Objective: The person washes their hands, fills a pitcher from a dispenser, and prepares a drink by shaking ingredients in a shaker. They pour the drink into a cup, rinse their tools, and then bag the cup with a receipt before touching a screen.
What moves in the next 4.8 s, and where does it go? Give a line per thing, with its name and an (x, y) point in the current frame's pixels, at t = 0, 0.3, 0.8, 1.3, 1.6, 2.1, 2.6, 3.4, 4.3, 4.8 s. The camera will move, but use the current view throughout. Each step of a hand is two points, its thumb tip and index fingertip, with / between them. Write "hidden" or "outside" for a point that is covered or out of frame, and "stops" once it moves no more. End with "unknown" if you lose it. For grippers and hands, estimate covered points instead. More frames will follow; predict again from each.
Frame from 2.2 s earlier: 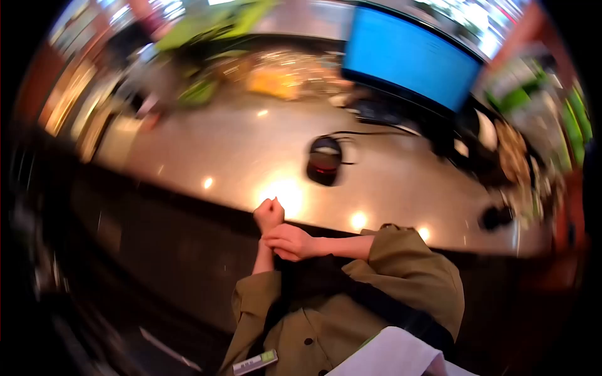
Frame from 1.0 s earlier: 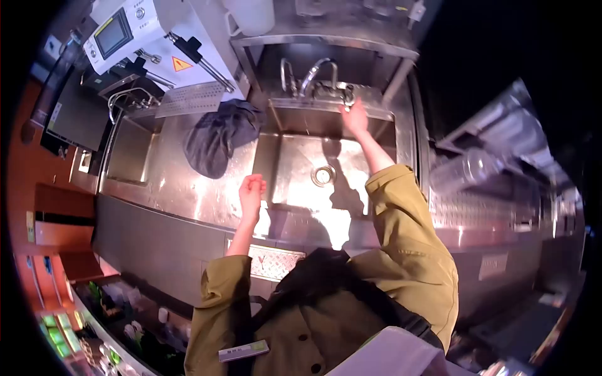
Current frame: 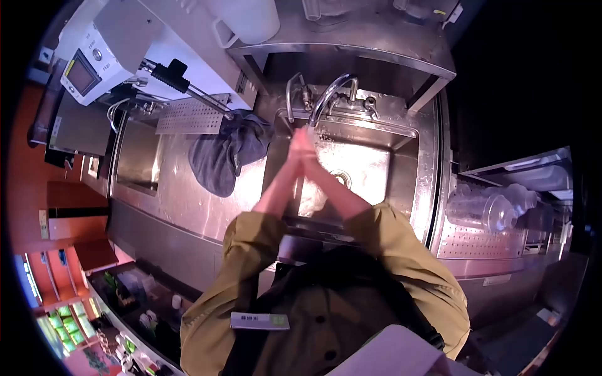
clear plastic shaker body: (473, 211) (473, 211) (473, 211) (473, 211) (472, 210) (469, 258) (543, 302) (567, 244) (579, 228) (580, 229)
clear domed shaker lid: (499, 212) (499, 212) (499, 212) (496, 220) (495, 224) (492, 259) stops
left hand: (300, 129)/(309, 129) (290, 123)/(305, 120) (331, 152)/(328, 158) (415, 189)/(416, 195) (464, 203)/(470, 222) (492, 268)/(485, 265) (541, 316)/(551, 296) (576, 251)/(580, 234) unknown
right hand: (320, 113)/(310, 120) (307, 127)/(307, 128) (354, 115)/(366, 117) (509, 211)/(515, 245) (502, 236)/(508, 233) (493, 265)/(502, 261) (528, 319)/(533, 307) (567, 281)/(573, 278) unknown

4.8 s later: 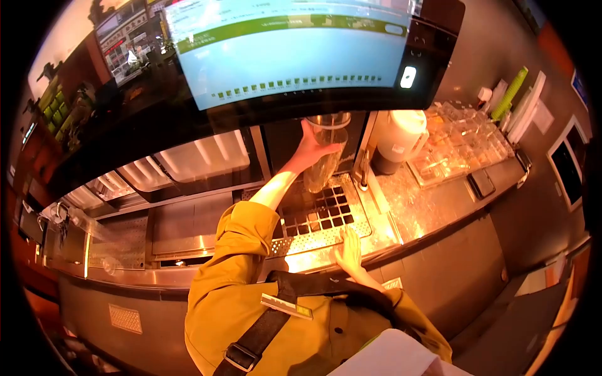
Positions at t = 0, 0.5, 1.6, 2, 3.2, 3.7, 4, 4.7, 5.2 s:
clear plastic shaker body: (325, 152) (326, 157) (321, 158) (319, 174) (341, 172) (341, 172) hidden hidden hidden
left hand: (340, 146)/(317, 116) (337, 144)/(320, 117) (330, 148)/(317, 116) (328, 166)/(297, 135) (503, 248)/(502, 248) (529, 166)/(528, 165) (517, 115)/(516, 113) (507, 112)/(505, 109) unknown
right hand: (337, 248)/(343, 233) (338, 245)/(347, 230) (337, 245)/(348, 229) (337, 246)/(346, 229) (469, 294)/(468, 294) (514, 214)/(514, 213) (527, 193)/(527, 193) (522, 189)/(522, 187) unknown

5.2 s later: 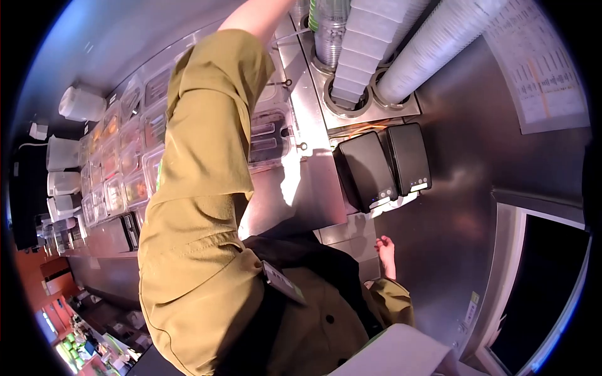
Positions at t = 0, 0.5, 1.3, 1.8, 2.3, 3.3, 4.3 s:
clear plastic serving cup: hidden hidden (339, 1) outside (155, 66) (239, 137) (152, 214)
white and green order sticker: hidden hidden hidden hidden (399, 208) (386, 209) (112, 288)

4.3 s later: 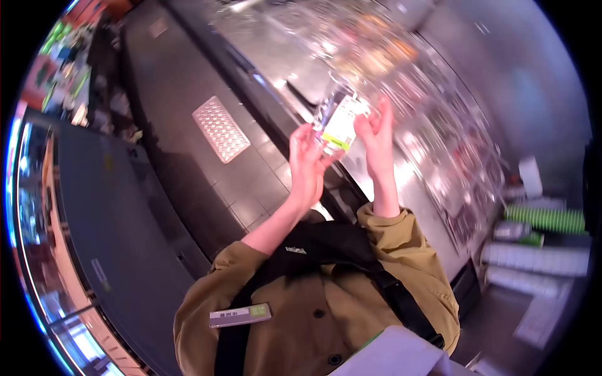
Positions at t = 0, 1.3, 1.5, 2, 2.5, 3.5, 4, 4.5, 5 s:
clear plastic serving cup: (339, 118) (136, 23) (153, 0) outside outside outside stops
white and green order sticker: (344, 123) (135, 18) outside hidden hidden hidden hidden hidden hidden
left hand: (322, 145)/(312, 126) (129, 17)/(128, 21) outside outside outside (152, 39)/(153, 44) (159, 13)/(160, 18) outside outside
right hand: (357, 118)/(382, 99) outside outside outside outside (217, 0)/(219, 2) outside outside outside

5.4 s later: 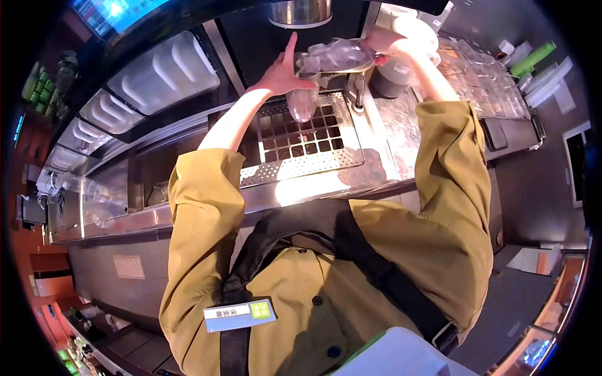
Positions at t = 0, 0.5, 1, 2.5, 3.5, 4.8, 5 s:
clear plastic shaker body: (303, 91) (302, 89) (285, 90) (99, 200) (100, 201) (103, 194) (103, 194)
metal ice scoop: (337, 57) (359, 60) (355, 106) (144, 182) (73, 192) (130, 197) (137, 196)
left hand: (313, 87)/(293, 34) (321, 86)/(303, 35) (287, 91)/(255, 51) (86, 201)/(67, 191) (85, 204)/(65, 195) (101, 213)/(93, 215) (98, 215)/(95, 217)
right hand: (363, 44)/(370, 56) (376, 42)/(387, 55) (381, 96)/(386, 101) (172, 160)/(178, 161) (88, 161)/(95, 159) (151, 181)/(155, 180) (157, 178)/(160, 173)

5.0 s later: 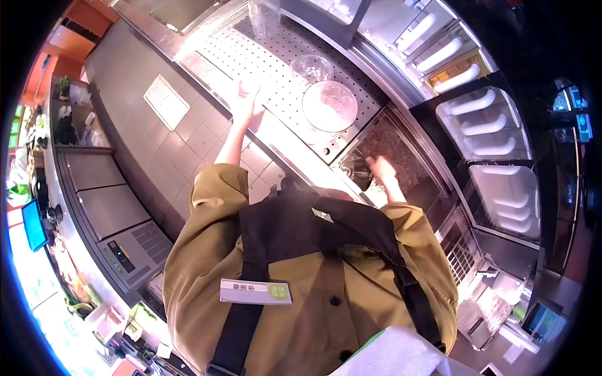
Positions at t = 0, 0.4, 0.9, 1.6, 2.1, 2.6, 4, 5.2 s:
clear plastic shaker body: (328, 108) (328, 108) (315, 106) (294, 106) (293, 95) (313, 96) (310, 94) (279, 96)
clear domed shaker lid: (248, 88) (318, 88) (337, 90) (310, 89) (301, 86) (308, 87) (306, 80) (298, 86)
steel ice bin lid: (418, 143) (416, 145) (404, 164) (409, 159) (407, 137) stops
metal ice scoop: (360, 169) (384, 191) (384, 191) (384, 191) (356, 174) (348, 167) hidden (365, 176)
left hand: (258, 87)/(242, 78) (332, 101)/(318, 69) (345, 145)/(288, 77) (336, 131)/(271, 104) (328, 115)/(262, 86) (311, 112)/(276, 83) (289, 102)/(289, 85) (326, 117)/(266, 87)
right hand: (376, 161)/(381, 161) (415, 163)/(424, 156) (391, 192)/(397, 194) (396, 184)/(402, 180) (363, 178)/(364, 174) (352, 169)/(343, 162) (347, 173)/(343, 167) (372, 171)/(371, 160)

